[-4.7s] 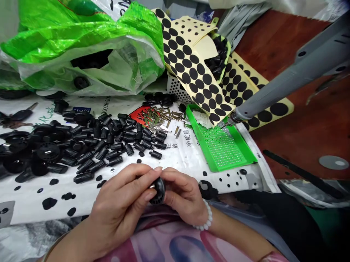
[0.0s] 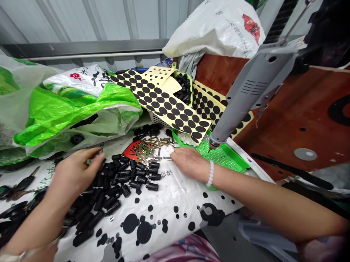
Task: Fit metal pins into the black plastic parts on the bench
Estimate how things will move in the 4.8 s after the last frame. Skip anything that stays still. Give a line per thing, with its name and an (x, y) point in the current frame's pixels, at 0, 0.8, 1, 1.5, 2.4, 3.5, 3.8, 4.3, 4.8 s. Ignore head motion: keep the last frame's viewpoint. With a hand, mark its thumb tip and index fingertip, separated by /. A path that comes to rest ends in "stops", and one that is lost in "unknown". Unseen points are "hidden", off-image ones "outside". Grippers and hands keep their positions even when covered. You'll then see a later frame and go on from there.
round black plastic disc: hidden (140, 142) (142, 177) (146, 200) (144, 212) (149, 215) (154, 216) (142, 218) (139, 215)
metal pin: (166, 158) (166, 191) (163, 179) (163, 193) hidden hidden hidden hidden (141, 213)
right hand: (176, 159)/(175, 163) (177, 192)/(168, 193) (177, 182)/(167, 180) (172, 191)/(166, 189) (155, 216)/(153, 216) (159, 211)/(148, 215) (157, 211)/(152, 217) (148, 228)/(138, 209) (147, 227)/(135, 209)

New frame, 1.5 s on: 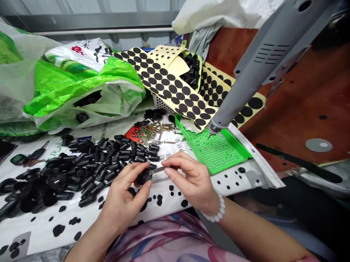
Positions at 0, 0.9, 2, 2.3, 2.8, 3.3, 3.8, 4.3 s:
round black plastic disc: (143, 176) (140, 185) (145, 189) (149, 190) (138, 190) (136, 188) (136, 185) (138, 188)
metal pin: (159, 170) hidden hidden hidden hidden (138, 186) (138, 182) (140, 187)
left hand: (149, 181)/(150, 164) (143, 190)/(144, 161) (145, 195)/(148, 177) (149, 196)/(152, 176) (135, 196)/(145, 175) (133, 192)/(139, 175) (131, 188)/(137, 187) (136, 192)/(140, 198)
right hand: (168, 169)/(162, 166) (150, 188)/(148, 190) (154, 186)/(144, 188) (153, 186)/(147, 190) (143, 199)/(135, 182) (142, 198)/(132, 182) (139, 197)/(139, 182) (138, 202)/(127, 181)

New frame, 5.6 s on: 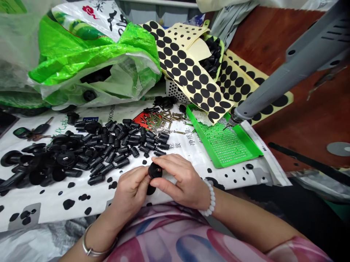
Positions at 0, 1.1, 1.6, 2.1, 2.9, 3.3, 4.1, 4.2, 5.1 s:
round black plastic disc: (155, 172) (157, 180) (156, 181) (153, 181) (151, 177) (155, 178) (164, 172) (168, 169) (188, 160)
metal pin: (158, 171) (160, 179) (158, 178) hidden hidden hidden (167, 171) (171, 167) (189, 159)
left hand: (149, 175)/(154, 177) (151, 180)/(154, 187) (149, 180)/(155, 181) (148, 178)/(155, 183) (147, 176)/(152, 183) (147, 179)/(154, 179) (97, 184)/(97, 173) (96, 184)/(95, 173) (161, 151)/(162, 146)
right hand: (152, 184)/(150, 163) (157, 202)/(153, 174) (154, 200)/(148, 172) (157, 185)/(149, 170) (157, 179)/(149, 176) (161, 179)/(155, 179) (170, 174)/(167, 171) (174, 171)/(171, 169) (193, 163)/(191, 160)

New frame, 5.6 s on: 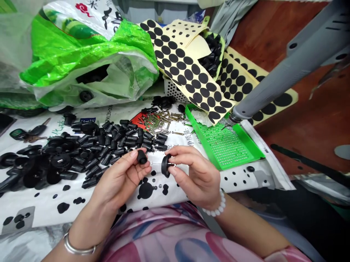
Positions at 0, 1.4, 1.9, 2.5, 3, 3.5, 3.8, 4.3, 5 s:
round black plastic disc: (166, 165) (163, 174) (162, 183) (165, 172) (166, 175) (165, 169) (167, 170) (166, 168) (169, 173)
metal pin: (168, 164) hidden hidden hidden hidden hidden (169, 169) (171, 168) (173, 172)
black plastic cylinder: (142, 156) (154, 173) (153, 180) (157, 174) (158, 176) (158, 171) (158, 171) (161, 172) (161, 176)
left hand: (139, 153)/(144, 150) (151, 178)/(160, 167) (152, 183)/(164, 177) (153, 179)/(160, 168) (154, 180)/(164, 172) (154, 176)/(162, 167) (157, 175)/(165, 168) (156, 177)/(164, 166) (157, 181)/(167, 172)
right hand: (172, 170)/(170, 164) (164, 190)/(158, 169) (166, 192)/(151, 173) (169, 179)/(160, 162) (171, 186)/(159, 165) (165, 169)/(161, 162) (167, 189)/(162, 154) (160, 177)/(162, 174) (160, 188)/(171, 178)

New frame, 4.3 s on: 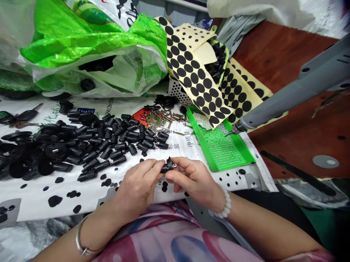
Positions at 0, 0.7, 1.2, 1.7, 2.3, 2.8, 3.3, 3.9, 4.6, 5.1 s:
round black plastic disc: (170, 165) (173, 170) (171, 174) (170, 165) (170, 174) (169, 192) (165, 175) (155, 148) (155, 146) (153, 159)
metal pin: (174, 165) (177, 169) (175, 166) (174, 163) (173, 173) hidden hidden hidden hidden (152, 160)
black plastic cylinder: (164, 169) (164, 173) (165, 174) (163, 169) (161, 177) (161, 191) (159, 178) (148, 154) (161, 150) hidden
left hand: (158, 173)/(167, 163) (160, 177)/(170, 169) (159, 178)/(171, 172) (158, 175)/(166, 165) (161, 181)/(167, 180) (162, 193)/(158, 207) (155, 181)/(161, 172) (148, 162)/(146, 147) (146, 155)/(161, 138) (147, 168)/(152, 143)
right hand: (164, 173)/(165, 171) (165, 184)/(174, 175) (167, 192)/(175, 181) (164, 173)/(169, 175) (166, 186)/(167, 174) (172, 197)/(163, 177) (161, 187)/(161, 177) (151, 157)/(150, 153) (159, 155)/(159, 149) (160, 167)/(153, 153)

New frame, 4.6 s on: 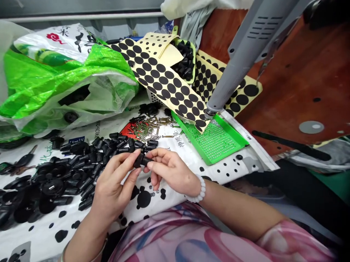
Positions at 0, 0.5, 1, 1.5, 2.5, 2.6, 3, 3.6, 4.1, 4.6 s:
round black plastic disc: (140, 159) (140, 172) (140, 181) (140, 185) (143, 181) (143, 182) (148, 182) (146, 184) (145, 189) (145, 187)
black plastic cylinder: (147, 161) hidden hidden hidden hidden hidden hidden hidden hidden (155, 184)
left hand: (135, 169)/(140, 151) (137, 183)/(132, 159) (138, 190)/(138, 170) (140, 192)/(145, 170) (137, 188)/(144, 173) (138, 188)/(146, 174) (139, 198)/(145, 186) (144, 186)/(146, 171) (139, 188)/(146, 173) (143, 189)/(145, 172)
right hand: (146, 166)/(146, 160) (146, 179)/(140, 166) (147, 190)/(143, 178) (146, 197)/(140, 192) (142, 192)/(143, 188) (145, 189)/(146, 196) (151, 196)/(149, 182) (155, 189)/(150, 180) (152, 193)/(148, 185) (156, 187)/(154, 182)

